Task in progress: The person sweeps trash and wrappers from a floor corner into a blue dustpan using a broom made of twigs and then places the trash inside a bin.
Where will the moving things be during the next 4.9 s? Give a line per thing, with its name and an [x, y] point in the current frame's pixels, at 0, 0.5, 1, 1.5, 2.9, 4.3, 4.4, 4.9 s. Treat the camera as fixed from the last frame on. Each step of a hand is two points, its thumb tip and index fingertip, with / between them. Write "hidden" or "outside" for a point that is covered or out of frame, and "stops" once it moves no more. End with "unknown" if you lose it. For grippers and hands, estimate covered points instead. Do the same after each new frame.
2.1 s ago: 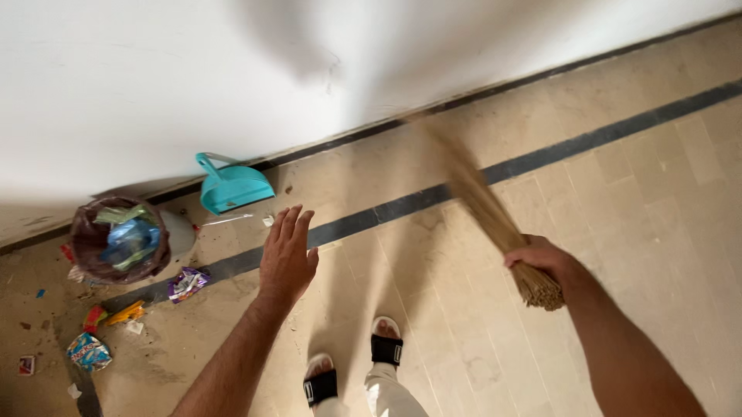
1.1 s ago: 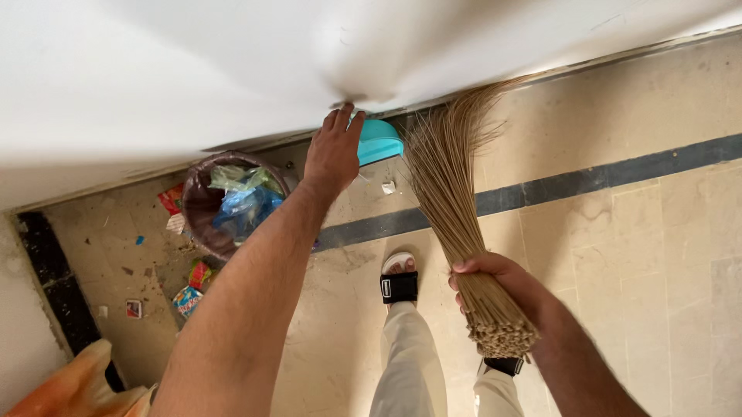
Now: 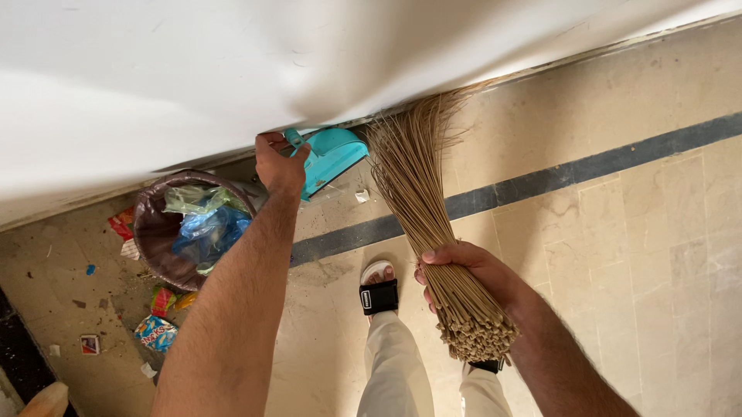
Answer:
twig broom: [431, 232] [419, 227] [467, 251] [390, 290] outside [305, 394] [350, 355] [273, 317]
turquoise plastic dustpan: [329, 158] [303, 171] [234, 332] outside outside outside outside outside
purple snack wrapper: [240, 287] [240, 287] [240, 287] [240, 287] [86, 384] [79, 320] stops
long orange wrapper: [185, 301] [185, 301] [185, 301] [185, 301] outside hidden hidden [29, 362]
torn white wrapper piece: [130, 249] [130, 249] [130, 249] [130, 249] [77, 295] [42, 276] stops
white paper scrap: [178, 336] [178, 336] [178, 336] [178, 336] [131, 404] hidden hidden hidden
left hand: [307, 147]/[282, 141] [299, 178]/[288, 178] [231, 278]/[216, 278] [212, 412]/[203, 410] outside outside outside [126, 401]/outside
right hand: [429, 252]/[420, 263] [417, 255]/[414, 265] [477, 302]/[474, 288] [430, 348]/[426, 319] outside outside/[357, 413] outside/[392, 382] [313, 376]/[319, 344]

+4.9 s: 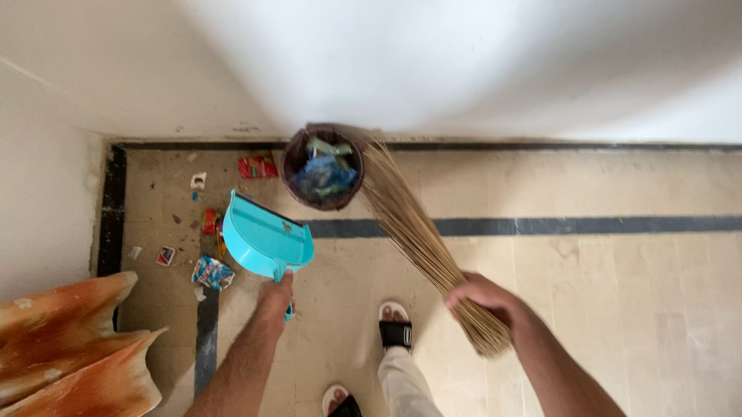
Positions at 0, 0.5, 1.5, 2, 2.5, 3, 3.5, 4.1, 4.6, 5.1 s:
twig broom: [429, 253] [481, 241] [525, 254] [534, 260] [515, 238] [352, 269] [350, 252] [339, 249] [316, 260] [288, 259]
turquoise plastic dustpan: [267, 237] [286, 181] [369, 143] [370, 144] [302, 156] [216, 227] [167, 258] [185, 289] [192, 361] outside
trash bin with brown liner: [322, 167] [322, 167] [452, 163] [482, 175] stops
red snack packet: [257, 167] [257, 167] [257, 167] [257, 167] [257, 167] [257, 167] [257, 167] [257, 167] [257, 167] [148, 169]
left hand: [291, 271]/[293, 286] [357, 195]/[340, 206] [420, 190]/[401, 185] [411, 198]/[393, 191] [307, 236]/[299, 226] [220, 306]/[212, 291] [175, 344]/[164, 334] [210, 369]/[196, 357] outside outside
right hand: [452, 301]/[449, 287] [494, 287]/[495, 285] [508, 300]/[507, 302] [502, 307]/[518, 301] [483, 272]/[491, 274] [357, 332]/[365, 312] [361, 310]/[369, 294] [358, 304]/[365, 284] [342, 306]/[346, 294] [358, 304]/[361, 291]

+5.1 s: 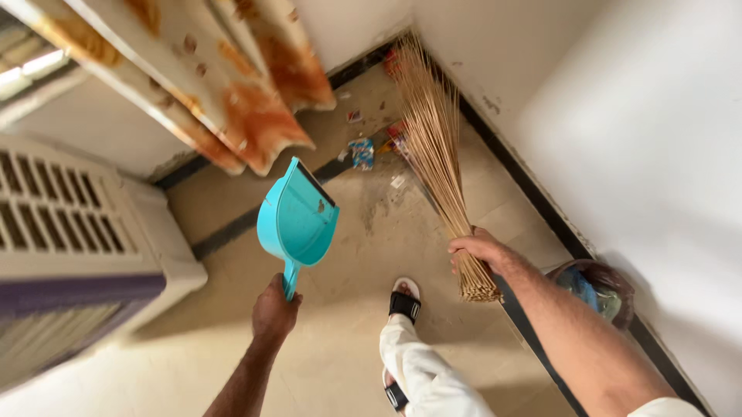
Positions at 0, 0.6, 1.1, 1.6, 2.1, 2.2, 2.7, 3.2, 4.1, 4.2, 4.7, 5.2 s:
twig broom: [446, 185] [496, 259] [483, 210] [468, 169] [444, 200] [437, 175] [375, 238] [293, 271] [314, 135] [322, 125] [340, 70] [363, 59]
turquoise plastic dustpan: [297, 218] [349, 320] [360, 329] [350, 319] [341, 330] [335, 338] [271, 357] [222, 366] [207, 211] [217, 195] [228, 124] [243, 100]
blue snack wrapper: [361, 153] [361, 153] [361, 153] [361, 153] [361, 153] [337, 147] [329, 109] [329, 109] [329, 109] [339, 94] [345, 66] [355, 19]
red snack packet: [393, 61] [371, 58] stops
orange floral curtain: [203, 70] [203, 70] [203, 70] [203, 70] [203, 70] [203, 70] [203, 70] [203, 70] [203, 70] [203, 70] [134, 101] [123, 86]
left hand: [300, 296]/[289, 288] [381, 387]/[366, 384] [413, 383]/[398, 385] [408, 373]/[393, 377] [403, 376]/[389, 382] [398, 383]/[385, 390] [334, 397]/[319, 400] [270, 416]/[258, 416] [228, 269]/[219, 267] [236, 253]/[227, 250] [239, 177]/[231, 170] [247, 152]/[238, 144]
right hand: [452, 247]/[456, 244] [556, 263]/[530, 244] [550, 218]/[531, 209] [517, 188]/[513, 180] [486, 209]/[487, 203] [478, 194]/[480, 188] [408, 237]/[408, 229] [337, 272]/[340, 267] [329, 149]/[335, 156] [335, 139]/[341, 145] [354, 80]/[361, 87] [374, 78]/[382, 85]

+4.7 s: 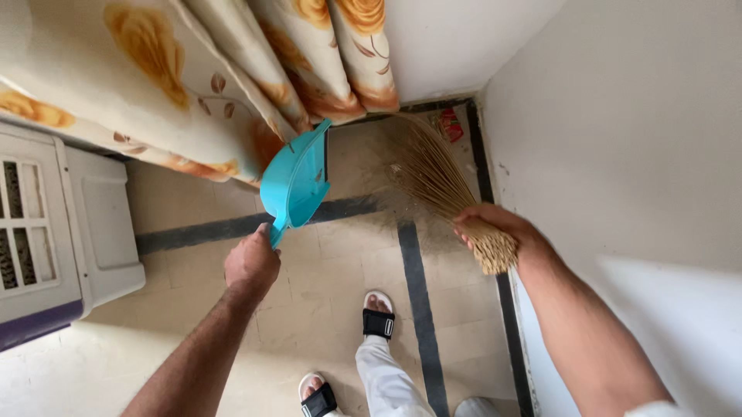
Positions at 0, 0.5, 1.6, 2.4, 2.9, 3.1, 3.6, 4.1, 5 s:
twig broom: [449, 195] [478, 193] [505, 225] [431, 273] [412, 265] [388, 283] [421, 321] [401, 237] [379, 269]
turquoise plastic dustpan: [294, 181] [325, 161] [380, 142] [389, 94] [385, 123] [384, 127] [390, 123] [396, 115] [390, 121]
purple snack wrapper: [452, 208] [452, 208] [452, 208] [452, 208] [452, 208] [452, 208] [462, 216] [472, 224] [471, 309]
blue snack wrapper: [442, 150] [500, 150] stops
red snack packet: [450, 124] [450, 124] [450, 124] [450, 124] [461, 147] [469, 136] [458, 139] stops
orange floral curtain: [197, 81] [258, 20] [387, 45] outside [254, 2] [260, 11] outside outside [252, 1]
left hand: [277, 253]/[271, 235] [301, 230]/[294, 210] [339, 201]/[337, 186] [343, 164]/[325, 133] [311, 153]/[317, 142] [317, 156]/[326, 146] [325, 166]/[329, 150] [325, 142]/[327, 131] [324, 145]/[329, 134]
right hand: [459, 219]/[460, 226] [479, 224]/[481, 232] [507, 264]/[512, 260] [415, 306]/[418, 306] [385, 302]/[383, 307] [364, 327]/[368, 327] [382, 363]/[381, 364] [360, 242]/[352, 245] [338, 266]/[331, 271]

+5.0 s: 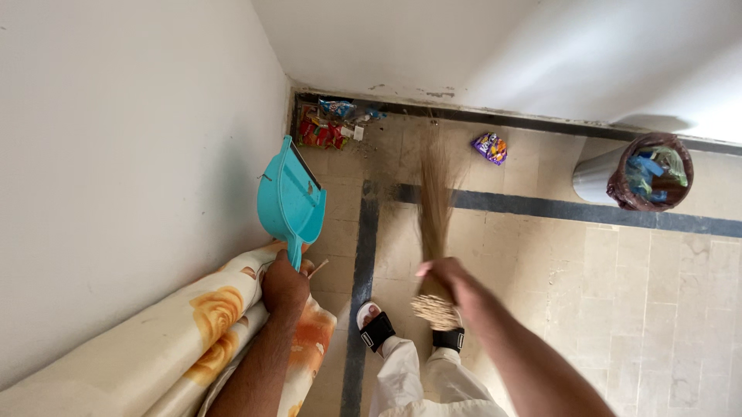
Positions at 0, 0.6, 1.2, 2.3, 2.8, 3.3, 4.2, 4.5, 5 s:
twig broom: [435, 229] [523, 216] [472, 191] [461, 194] [425, 125] [457, 160] [457, 106] [490, 92] [576, 62]
turquoise plastic dustpan: [291, 198] [311, 199] [317, 214] [338, 225] [307, 242] [306, 262] [345, 270] [347, 285] [315, 332]
orange floral curtain: [162, 347] [221, 320] [292, 303] [299, 336] [223, 402] outside stops
left hand: [305, 270]/[294, 262] [322, 270]/[310, 263] [342, 282]/[325, 263] [356, 292]/[337, 278] [341, 314]/[322, 302] [355, 319]/[334, 315] [418, 317]/[393, 319] [422, 340]/[396, 347] [392, 412]/outside
right hand: [424, 271]/[427, 276] [524, 266]/[529, 263] [509, 251]/[503, 234] [481, 237]/[480, 239] [492, 161]/[476, 131] [532, 128]/[494, 123] [521, 103]/[502, 93] [567, 80]/[526, 69] [708, 88]/[663, 46]

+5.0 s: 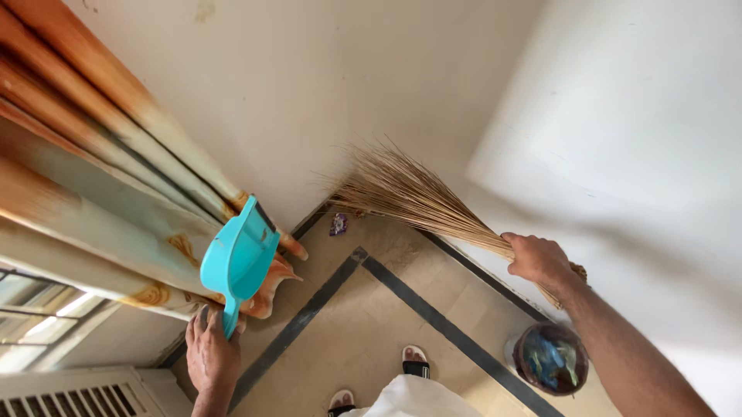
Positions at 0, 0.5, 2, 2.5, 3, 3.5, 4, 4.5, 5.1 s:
twig broom: [454, 218] [492, 256] [505, 270] [529, 273] [423, 214] [394, 161] [384, 154] [411, 171] [408, 194]
turquoise plastic dustpan: [239, 256] [236, 259] [223, 256] [280, 249] [292, 234] [334, 205] [356, 182] [341, 215] [348, 217]
left hand: [240, 327]/[223, 312] [230, 335]/[214, 317] [224, 345]/[206, 328] [257, 318]/[248, 304] [271, 290]/[264, 272] [328, 243]/[319, 240] [351, 214]/[342, 213] [337, 230]/[333, 242] [342, 229]/[342, 237]
right hand: [516, 269]/[506, 236] [558, 338]/[551, 295] [544, 370]/[551, 352] [530, 406]/[557, 366] [463, 292]/[461, 263] [408, 207]/[411, 217] [393, 190]/[393, 173] [433, 203]/[432, 182] [420, 204]/[413, 192]

